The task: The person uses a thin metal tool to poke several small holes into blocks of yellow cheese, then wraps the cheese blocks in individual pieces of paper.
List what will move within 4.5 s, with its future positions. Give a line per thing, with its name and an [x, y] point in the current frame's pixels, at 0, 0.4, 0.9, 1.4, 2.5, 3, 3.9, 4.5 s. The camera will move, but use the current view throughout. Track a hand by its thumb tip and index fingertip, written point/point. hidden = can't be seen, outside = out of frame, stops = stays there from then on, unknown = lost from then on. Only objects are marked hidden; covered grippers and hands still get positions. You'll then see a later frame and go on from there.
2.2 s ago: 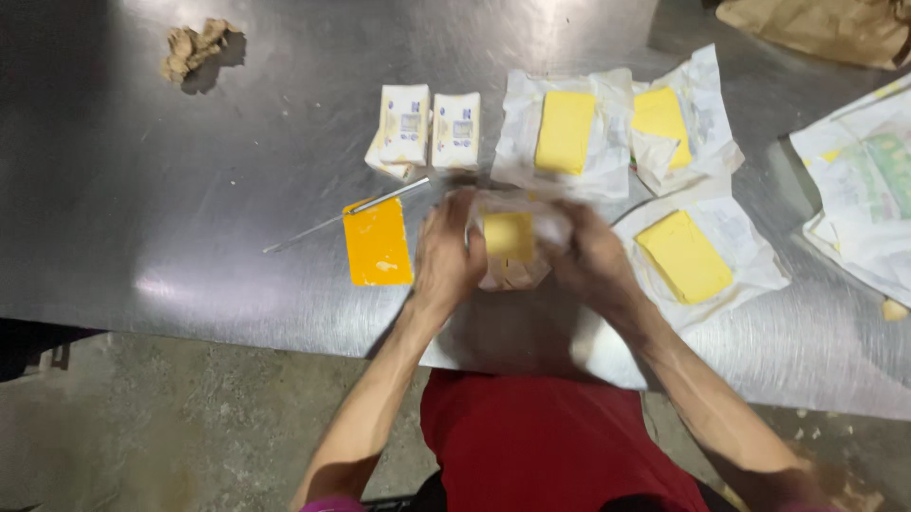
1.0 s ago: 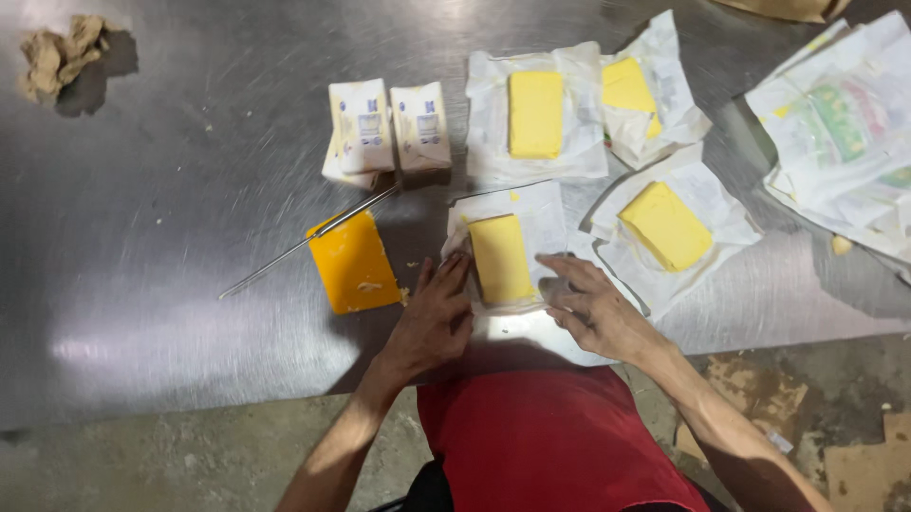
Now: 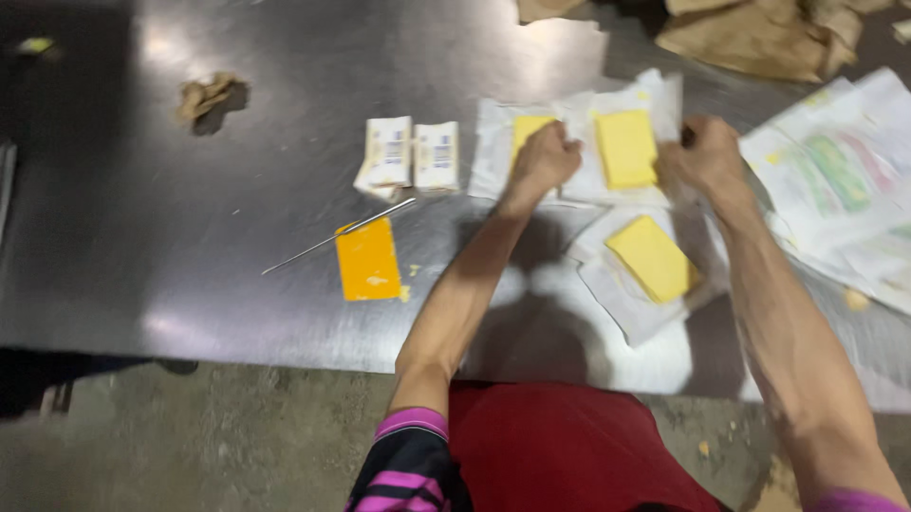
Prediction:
yellow cheese block with paper wrapper: [389, 151] [391, 150] [491, 282] [501, 288] [483, 285] [486, 282] [492, 286] [473, 291]
left hand: [577, 144]/[563, 142] [411, 178]/[366, 136] [479, 279]/[489, 257] [494, 305]/[488, 276] [456, 293]/[451, 293] [458, 299]/[454, 269] [460, 272]/[461, 263] [442, 270]/[454, 242]
right hand: [669, 147]/[676, 142] [617, 141]/[621, 120] [528, 289]/[532, 272] [526, 309]/[526, 289] [476, 305]/[500, 275] [492, 307]/[503, 283] [520, 303]/[527, 301] [483, 299]/[512, 296]

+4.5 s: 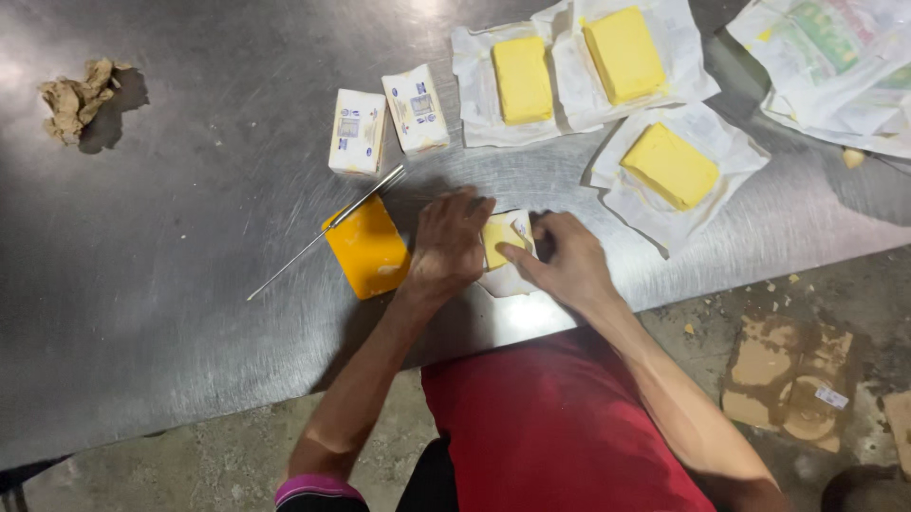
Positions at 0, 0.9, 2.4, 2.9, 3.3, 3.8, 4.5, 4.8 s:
yellow cheese block with paper wrapper: [504, 245] [532, 245] [595, 188] stops
yellow cheese block with paper wrapper: [357, 132] [357, 132] [357, 132] [392, 134] [489, 253] [473, 252] [497, 248] [498, 248]
left hand: [471, 231]/[480, 196] [528, 285]/[519, 259] [473, 182]/[471, 170] [402, 175]/[367, 118] [465, 264]/[473, 218] [476, 294]/[466, 281] [490, 270]/[474, 252] [495, 268]/[473, 254]
right hand: [524, 250]/[553, 238] [568, 254]/[571, 213] [670, 251]/[687, 220] [645, 248]/[644, 228] [521, 277]/[515, 239] [497, 264]/[504, 257] [526, 269]/[538, 277] [531, 269]/[541, 269]

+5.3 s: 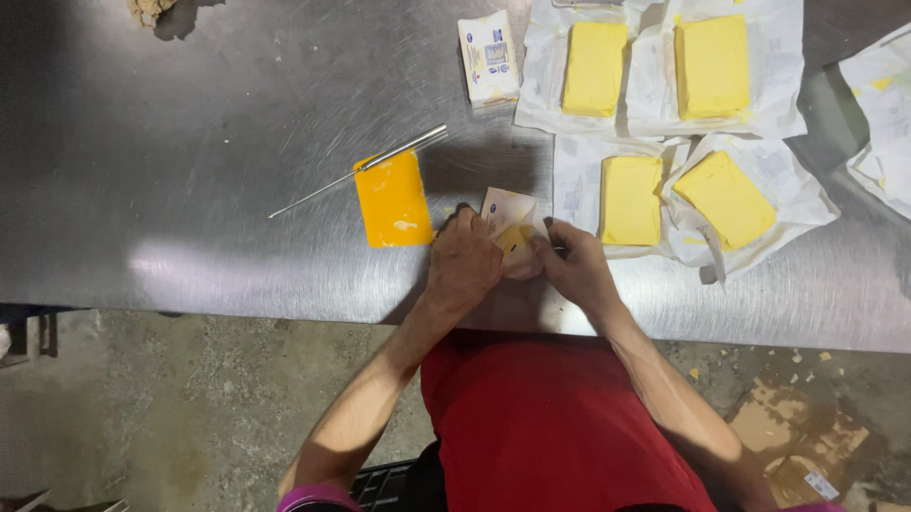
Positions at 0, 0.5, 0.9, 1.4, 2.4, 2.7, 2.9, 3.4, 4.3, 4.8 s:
yellow cheese block with paper wrapper: [514, 232] [503, 243] [525, 240] [523, 239] [507, 184] [512, 198] [514, 215] [529, 172] [530, 204] [530, 204]
left hand: [495, 246]/[482, 234] [461, 240]/[459, 216] [462, 204]/[466, 201] [494, 192]/[500, 192] [474, 242]/[463, 223] [469, 250]/[476, 238] [469, 260]/[502, 239] [481, 222]/[476, 197] [491, 83]/[468, 20] [406, 76]/[408, 64]
right hand: [533, 238]/[540, 250] [551, 245]/[566, 204] [590, 216]/[582, 217] [569, 198]/[560, 196] [531, 250]/[539, 219] [545, 254]/[542, 240] [549, 275]/[546, 266] [554, 255]/[555, 225] [532, 152]/[545, 136] [512, 80]/[525, 71]

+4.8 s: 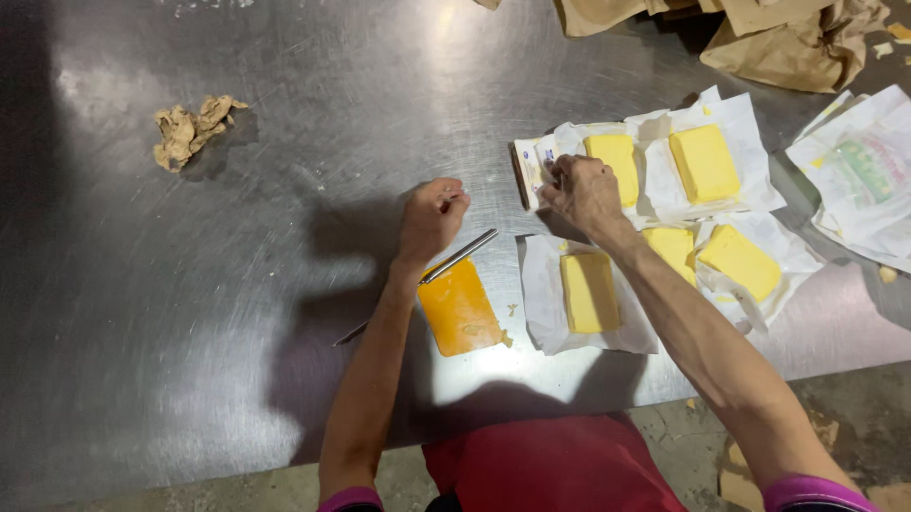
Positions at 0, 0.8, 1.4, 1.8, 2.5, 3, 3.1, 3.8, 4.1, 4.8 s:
yellow cheese block with paper wrapper: [537, 171] [528, 181] [524, 183] [510, 196] [502, 187] [503, 191] [503, 192] [470, 164] [454, 166] [454, 171]
left hand: [466, 196]/[463, 185] [534, 203]/[514, 197] [518, 196]/[505, 196] [471, 195]/[467, 197] [458, 162]/[458, 164] [466, 156]/[469, 163] [463, 145]/[465, 151] [454, 197]/[452, 189] [450, 213]/[443, 189] [411, 211]/[404, 179]
right hand: [549, 187]/[558, 178] [548, 204]/[556, 214] [551, 202]/[558, 211] [561, 204]/[562, 210] [553, 158]/[552, 159] [536, 146]/[532, 145] [529, 131]/[526, 134] [563, 184]/[558, 177] [501, 208]/[496, 174] [515, 227]/[502, 200]

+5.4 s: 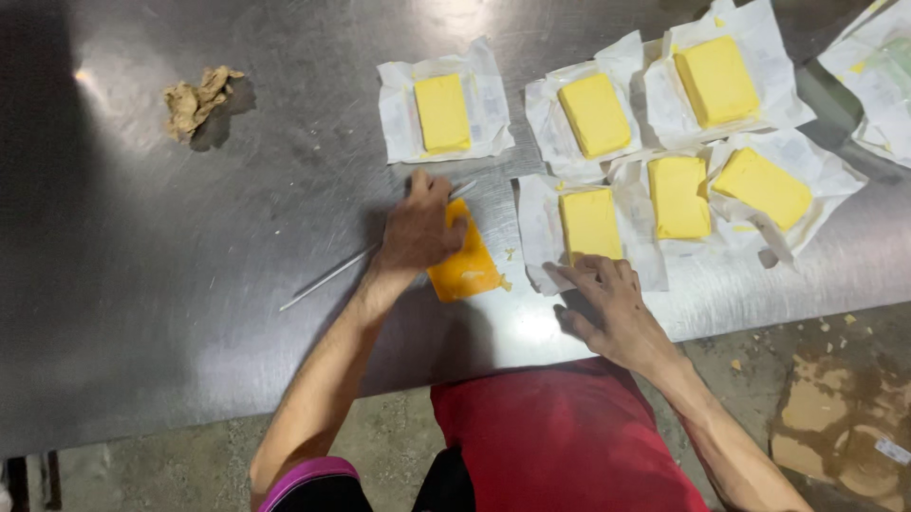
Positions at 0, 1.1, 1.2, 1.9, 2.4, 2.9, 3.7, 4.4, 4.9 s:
yellow cheese block with paper wrapper: [591, 228] [594, 230] [589, 233] [582, 267] [582, 290] [584, 282] [575, 280] stops
thin metal pick: [377, 246] [329, 248] [328, 249] [341, 258] [545, 280] hidden hidden hidden hidden
left hand: [459, 220]/[445, 197] [379, 237]/[363, 195] [374, 234]/[369, 219] [321, 212]/[349, 253] [536, 238]/[547, 283] [673, 288]/[652, 300] [700, 305]/[660, 329] [749, 285]/[697, 313] [692, 271]/[660, 290]
right hand: [566, 322]/[556, 269] [566, 305]/[559, 286] [554, 304]/[549, 286] [638, 255]/[647, 232] [621, 325]/[635, 255] [612, 315]/[630, 258] stops

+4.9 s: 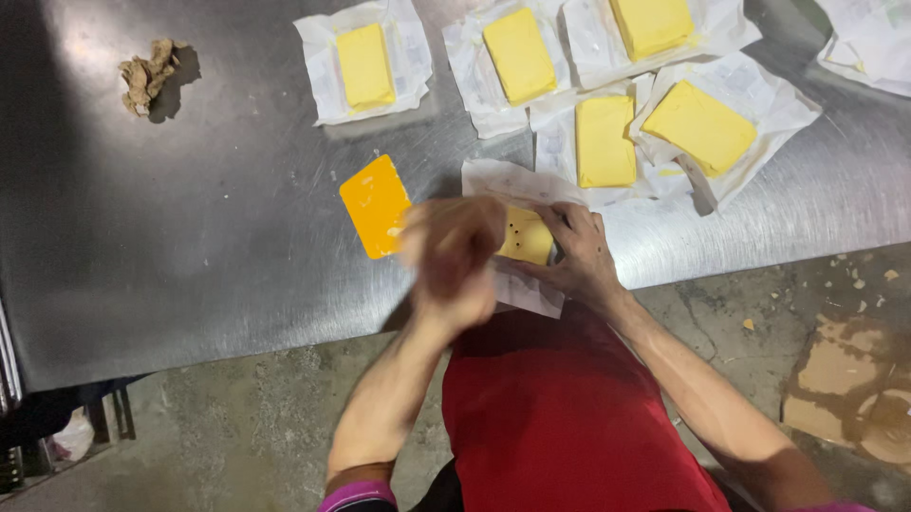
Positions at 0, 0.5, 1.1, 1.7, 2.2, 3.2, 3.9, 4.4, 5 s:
thin metal pick: hidden [394, 223] hidden hidden hidden [376, 230] [419, 236] [416, 243] [412, 251]
left hand: [499, 210]/[494, 232] [368, 206]/[424, 237] [487, 195]/[488, 228] [499, 247]/[494, 224] [394, 276]/[435, 293] [332, 235]/[399, 256] [390, 236]/[440, 257] [371, 256]/[425, 277] [429, 256]/[425, 275]

